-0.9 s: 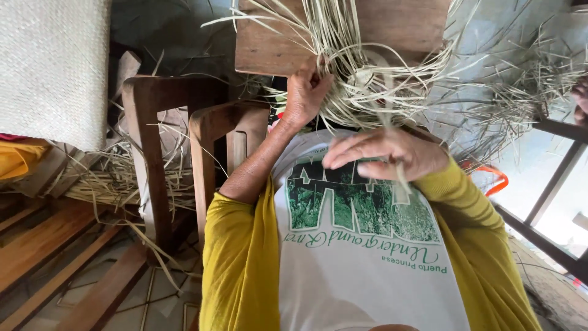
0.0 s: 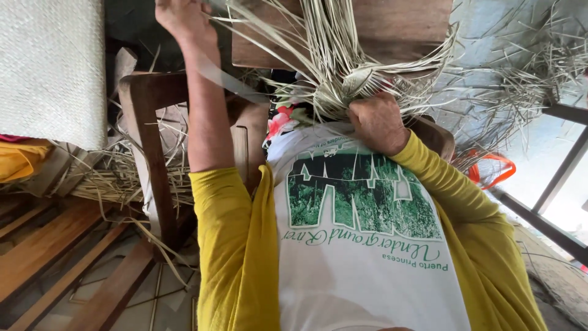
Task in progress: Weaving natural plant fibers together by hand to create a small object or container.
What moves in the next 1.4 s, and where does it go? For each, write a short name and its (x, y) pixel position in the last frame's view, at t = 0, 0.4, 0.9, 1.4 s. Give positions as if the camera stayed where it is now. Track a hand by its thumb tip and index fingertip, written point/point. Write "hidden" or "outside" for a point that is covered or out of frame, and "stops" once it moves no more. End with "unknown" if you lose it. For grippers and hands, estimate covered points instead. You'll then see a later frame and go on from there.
single pale fiber strand: (225, 81) (203, 56) hidden hidden
left hand: outside (308, 76)/(308, 82) (321, 76)/(312, 88) (317, 75)/(305, 89)
right hand: (352, 108)/(362, 125) (343, 111)/(352, 117) (373, 34)/(362, 43) outside

